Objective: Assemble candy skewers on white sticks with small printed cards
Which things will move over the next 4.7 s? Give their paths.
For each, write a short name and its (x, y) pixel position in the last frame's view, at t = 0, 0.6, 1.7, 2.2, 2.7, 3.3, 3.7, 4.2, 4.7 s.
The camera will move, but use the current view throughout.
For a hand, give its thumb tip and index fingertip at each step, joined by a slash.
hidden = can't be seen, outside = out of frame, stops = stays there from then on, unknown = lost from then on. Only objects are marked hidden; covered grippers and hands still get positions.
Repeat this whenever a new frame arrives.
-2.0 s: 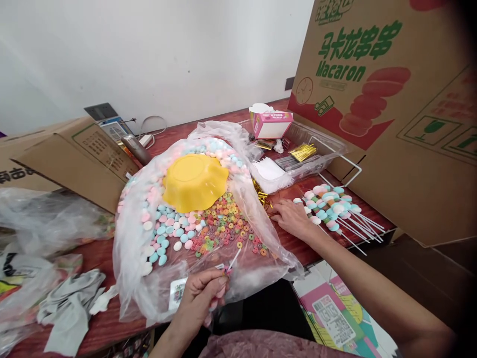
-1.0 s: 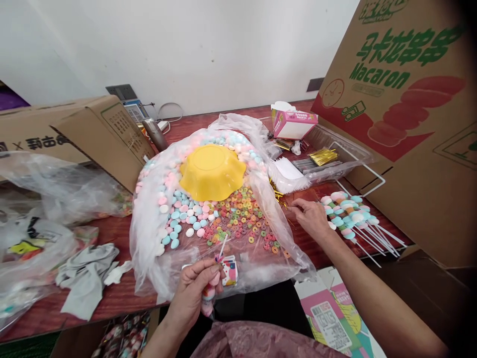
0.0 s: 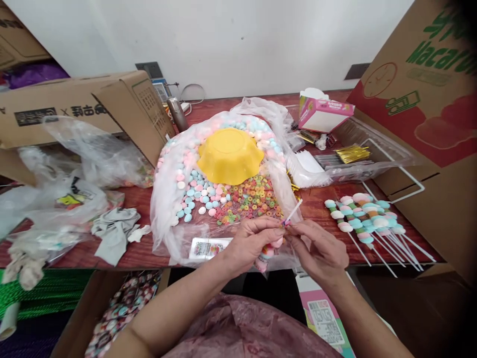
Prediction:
wrapped candy skewer: (269, 250) (221, 264) (217, 269) (222, 257) (224, 260) (227, 295) (213, 313) (218, 303) (222, 234)
gold twist tie: (285, 229) (235, 249) (233, 247) (221, 254) (228, 251) (242, 275) (236, 313) hidden hidden
left hand: (285, 230)/(281, 234) (233, 246)/(232, 252) (227, 252)/(231, 257) (227, 256)/(229, 267) (229, 253)/(231, 264) (245, 287)/(243, 290) (234, 325)/(239, 315) (224, 332)/(220, 317) (229, 261)/(236, 256)
right hand: (293, 235)/(291, 227) (242, 250)/(240, 252) (248, 252)/(239, 250) (229, 253)/(218, 251) (234, 253)/(238, 233) (245, 285)/(253, 284) (253, 321)/(236, 316) (242, 313)/(240, 312) (234, 234)/(237, 237)

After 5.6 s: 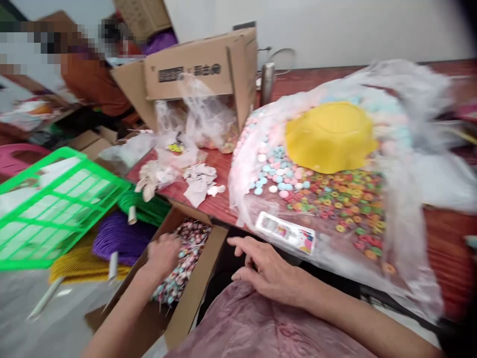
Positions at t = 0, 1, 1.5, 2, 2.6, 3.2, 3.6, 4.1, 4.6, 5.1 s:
pastel candy skewer on white stick: hidden hidden hidden (401, 240) (357, 243) (304, 211) (356, 230) (353, 251) (346, 256) (340, 261)
clear printed candy wrapper: hidden (301, 228) (301, 228) (296, 230) (302, 235) (294, 228) (298, 236) (304, 241) stops
left hand: (189, 244)/(194, 248) (299, 237)/(311, 235) (290, 240)/(304, 237) (289, 234)/(294, 238) (294, 228)/(292, 231) (291, 218)/(287, 217) (292, 226)/(287, 228) (298, 232)/(292, 233) (300, 241)/(297, 239) (301, 250)/(298, 245)
right hand: (238, 267)/(229, 247) outside unknown

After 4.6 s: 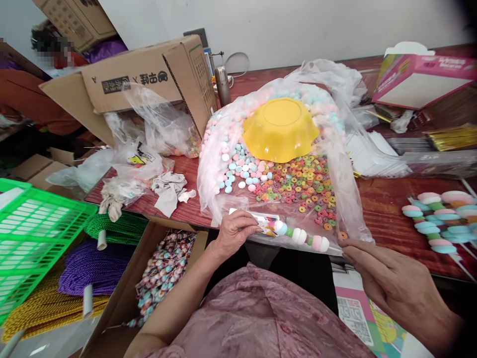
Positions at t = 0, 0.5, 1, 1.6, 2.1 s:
pastel candy skewer on white stick: (299, 233) (296, 239) (290, 241) (279, 243) (279, 252)
clear printed candy wrapper: (264, 225) (264, 225) (270, 237) (266, 243) (267, 251)
left hand: (261, 229)/(260, 228) (263, 237)/(261, 234) (280, 256)/(277, 241) (269, 262)/(272, 249) (277, 276)/(273, 260)

